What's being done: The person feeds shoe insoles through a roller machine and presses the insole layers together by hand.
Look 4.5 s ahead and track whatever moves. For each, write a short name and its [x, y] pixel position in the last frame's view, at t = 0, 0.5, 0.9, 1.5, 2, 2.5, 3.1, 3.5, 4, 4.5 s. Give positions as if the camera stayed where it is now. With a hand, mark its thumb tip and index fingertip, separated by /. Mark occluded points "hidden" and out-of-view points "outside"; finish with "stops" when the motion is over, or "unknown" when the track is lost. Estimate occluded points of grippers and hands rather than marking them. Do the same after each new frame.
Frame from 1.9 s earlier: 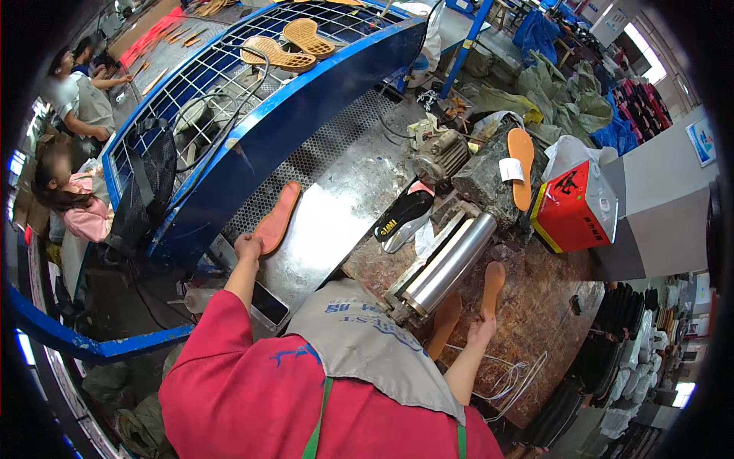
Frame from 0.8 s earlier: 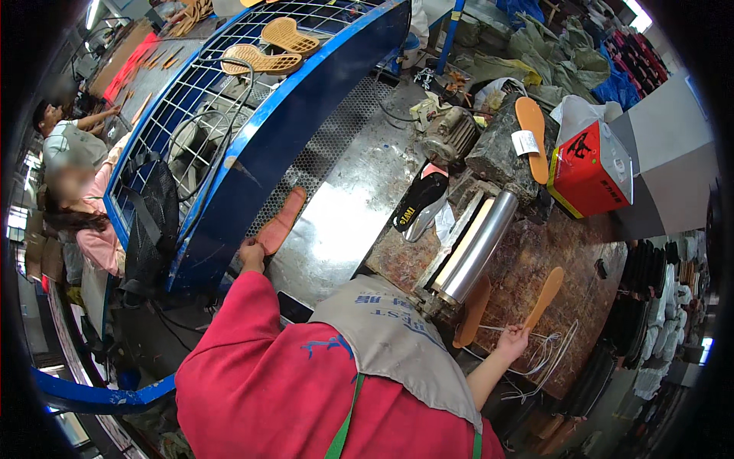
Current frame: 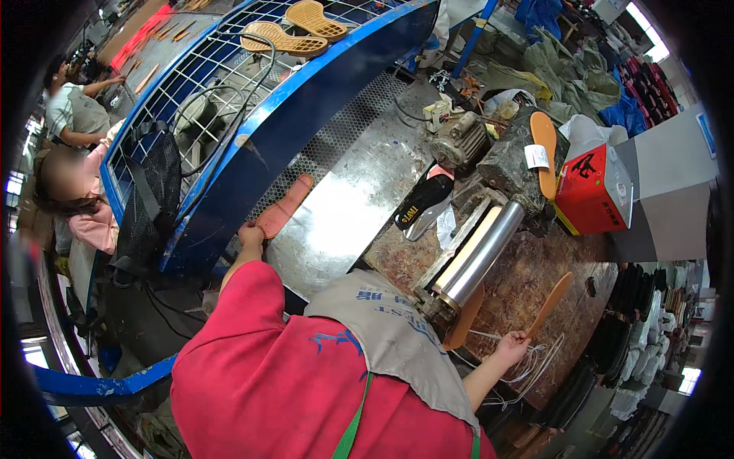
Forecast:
orange insole with pink face: [284, 207] [280, 204] [281, 199] [280, 190] [280, 190] [280, 190] hidden hidden hidden hidden
orange insole with pink face: [548, 305] [528, 303] [510, 282] [459, 228] [406, 174] [338, 128] [341, 120] [341, 112] stops
stack of orange insoles: [466, 317] [466, 317] [466, 317] [466, 317] [467, 312] [475, 309] [483, 307] [489, 305] [488, 299] [508, 301]
left hand: [258, 224]/[257, 220] [251, 220]/[253, 216] [255, 210]/[249, 210] [408, 214]/[422, 203] [344, 178]/[343, 174] [320, 168]/[315, 164] [336, 137]/[331, 138] [340, 225]/[331, 214] [341, 259]/[336, 239] [339, 258]/[332, 236]
right hand: [531, 339]/[528, 329] [543, 331]/[541, 324] [541, 300]/[536, 292] [508, 289]/[500, 284] [454, 332]/[474, 328] [463, 331]/[468, 339] [466, 331]/[462, 331] [464, 322]/[479, 325] [464, 308]/[469, 305] [484, 311]/[488, 306]

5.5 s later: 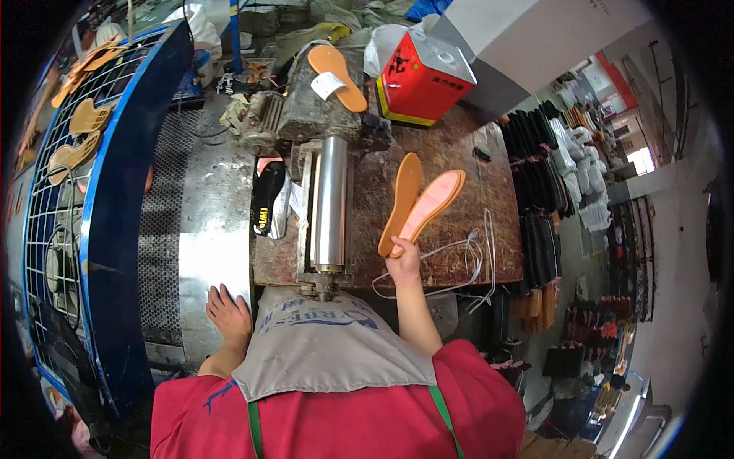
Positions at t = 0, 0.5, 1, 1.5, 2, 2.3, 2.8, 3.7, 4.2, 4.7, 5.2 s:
stack of orange insoles: [414, 207] [413, 214] [415, 216] [417, 217] [414, 217] [426, 227] [436, 260] [395, 253] [411, 196] [392, 137] [434, 61]
right hand: [393, 238]/[399, 222] [395, 243]/[390, 226] [408, 241]/[391, 222] [421, 229]/[391, 219] [403, 227]/[387, 220] [395, 244]/[397, 230] [426, 255]/[427, 240] [370, 286]/[372, 284] [384, 233]/[396, 226] [380, 170]/[402, 156] [429, 81]/[450, 75]

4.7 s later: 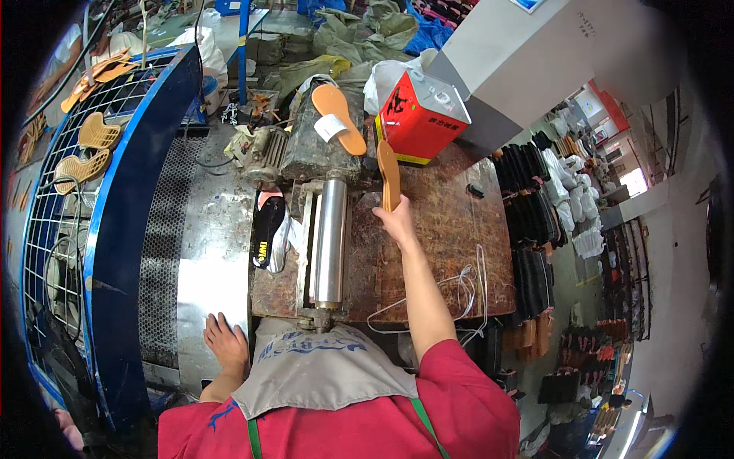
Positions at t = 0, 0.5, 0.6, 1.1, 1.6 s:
stack of orange insoles: [389, 176] [432, 100] [440, 93] [440, 94] [436, 100]
right hand: [376, 208]/[398, 194] [426, 120]/[446, 114] [433, 110]/[453, 106] [432, 105]/[457, 102] unknown

